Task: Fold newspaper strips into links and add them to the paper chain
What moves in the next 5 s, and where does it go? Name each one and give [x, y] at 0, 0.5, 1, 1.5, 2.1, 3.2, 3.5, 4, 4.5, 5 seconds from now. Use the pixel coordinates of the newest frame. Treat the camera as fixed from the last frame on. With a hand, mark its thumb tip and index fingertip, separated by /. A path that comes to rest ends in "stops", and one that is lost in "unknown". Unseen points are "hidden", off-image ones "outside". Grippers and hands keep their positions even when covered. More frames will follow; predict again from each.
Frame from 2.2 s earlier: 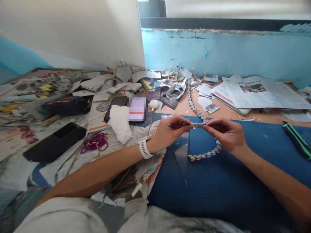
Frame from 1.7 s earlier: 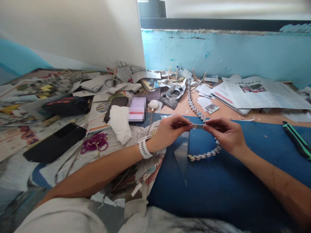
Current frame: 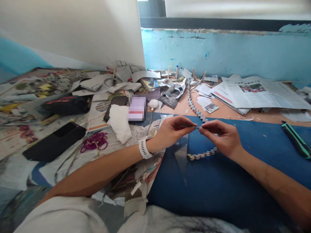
left hand: [195, 130]/[194, 126] [195, 132]/[195, 128] [196, 137]/[196, 133] [197, 139]/[197, 135] [198, 143]/[201, 132] [195, 135]/[195, 138] [197, 139]/[195, 138] [196, 138]/[192, 134] [196, 137]/[196, 134] [196, 136]/[196, 135]
right hand: [200, 130]/[202, 128] [201, 128]/[203, 126] [200, 132]/[203, 118] [199, 135]/[200, 126] [204, 125]/[208, 118] [201, 136]/[199, 129] [200, 135]/[199, 134] [201, 135]/[205, 131] [200, 135]/[203, 130] [202, 135]/[201, 131]

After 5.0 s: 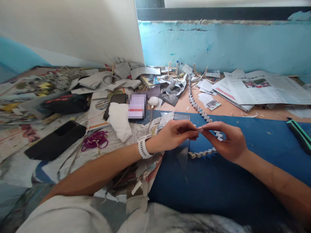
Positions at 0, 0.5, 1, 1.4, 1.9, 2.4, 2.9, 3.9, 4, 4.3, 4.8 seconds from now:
left hand: [198, 134]/[197, 133] [197, 133]/[200, 130] [197, 132]/[198, 128] [196, 132]/[199, 123] [196, 130]/[197, 125] [199, 134]/[197, 129] [198, 132]/[197, 127] [197, 133]/[200, 128] stops
right hand: [204, 133]/[202, 129] [206, 133]/[206, 128] [203, 135]/[202, 131] [203, 136]/[198, 133] [203, 137]/[196, 134] [202, 141]/[197, 140] [201, 135]/[201, 133] [204, 132]/[202, 131] [203, 132]/[201, 131] [204, 132]/[202, 132] [203, 133]/[205, 131]

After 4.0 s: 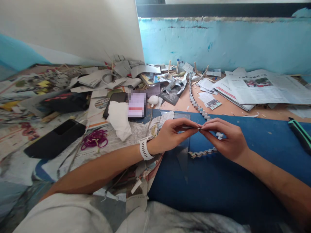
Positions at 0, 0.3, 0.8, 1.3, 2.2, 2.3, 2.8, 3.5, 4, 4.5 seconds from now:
grey folded newspaper strip: [200, 128] [199, 129] [200, 129] [200, 129] [199, 131] [199, 132] [200, 134] [200, 127] [200, 129] [200, 130]
left hand: [197, 132]/[199, 127] [196, 132]/[198, 127] [198, 132]/[200, 128] [199, 132]/[198, 128] [198, 136]/[198, 134] [197, 138]/[197, 134] [198, 141]/[204, 139] [198, 132]/[197, 129] [198, 134]/[198, 131] [198, 134]/[201, 131]
right hand: [204, 132]/[202, 131] [204, 132]/[202, 132] [204, 133]/[206, 130] [205, 133]/[207, 134] [203, 134]/[202, 129] [200, 135]/[200, 129] [203, 130]/[202, 124] [204, 130]/[205, 127] [204, 131]/[204, 129] [204, 132]/[202, 131]

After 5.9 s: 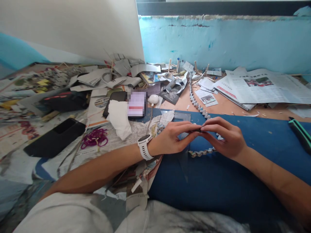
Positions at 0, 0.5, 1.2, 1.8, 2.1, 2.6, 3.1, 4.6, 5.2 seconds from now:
grey folded newspaper strip: [200, 131] [201, 131] [202, 130] [199, 130] [191, 129] [189, 128] [192, 129] stops
printed newspaper strip: [206, 98] [206, 98] [206, 98] [206, 98] [206, 98] [205, 99] [210, 100] [205, 122] [199, 122]
left hand: [197, 135]/[206, 129] [196, 136]/[206, 129] [197, 133]/[202, 130] [197, 132]/[197, 132] [194, 130]/[194, 129] [191, 130]/[193, 129] [195, 135]/[198, 122] [194, 124]/[196, 120] [193, 121]/[193, 117]
right hand: [203, 135]/[201, 131] [206, 134]/[204, 132] [205, 135]/[203, 128] [211, 125]/[205, 118] [218, 111]/[213, 107] [213, 114]/[209, 107] [213, 113]/[211, 110] [212, 124]/[210, 122] [207, 123]/[207, 117]

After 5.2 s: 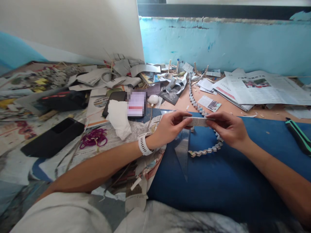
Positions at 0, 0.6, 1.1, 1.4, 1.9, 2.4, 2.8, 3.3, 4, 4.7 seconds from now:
printed newspaper strip: [199, 122] [202, 132] [200, 118] [200, 127] [201, 123] [200, 122] [200, 124] [200, 127] [202, 128] [201, 124]
left hand: [193, 121]/[193, 117] [198, 131]/[198, 129] [191, 115]/[190, 113] [193, 122]/[192, 120] [196, 131]/[200, 125] [196, 127]/[196, 124] [196, 129]/[195, 124] [197, 130]/[197, 125] [196, 133]/[201, 128] [197, 128]/[199, 123]
right hand: [206, 123]/[206, 117] [203, 130]/[200, 129] [211, 122]/[211, 109] [205, 135]/[198, 128] [206, 130]/[204, 125] [206, 126]/[204, 125] [206, 128]/[202, 123] [204, 129]/[201, 127] [205, 127]/[203, 127] [205, 131]/[204, 127]

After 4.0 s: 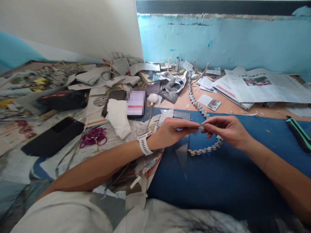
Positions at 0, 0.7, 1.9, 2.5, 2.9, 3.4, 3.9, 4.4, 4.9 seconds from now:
printed newspaper strip: [201, 127] [200, 122] [199, 123] [199, 122] [201, 117] [200, 130] [201, 127] [201, 130] [202, 125]
left hand: [195, 132]/[201, 127] [197, 127]/[198, 121] [198, 127]/[195, 123] [196, 124]/[196, 120] [192, 118]/[195, 115] [200, 137]/[201, 136] [200, 134]/[201, 137] [201, 136]/[201, 138] [199, 133]/[201, 128]
right hand: [205, 126]/[202, 126] [205, 129]/[204, 125] [203, 126]/[205, 122] [203, 125]/[205, 121] [208, 118]/[211, 115] [206, 129]/[209, 126] [202, 130]/[204, 118] [202, 130]/[206, 117] [206, 125]/[209, 115]

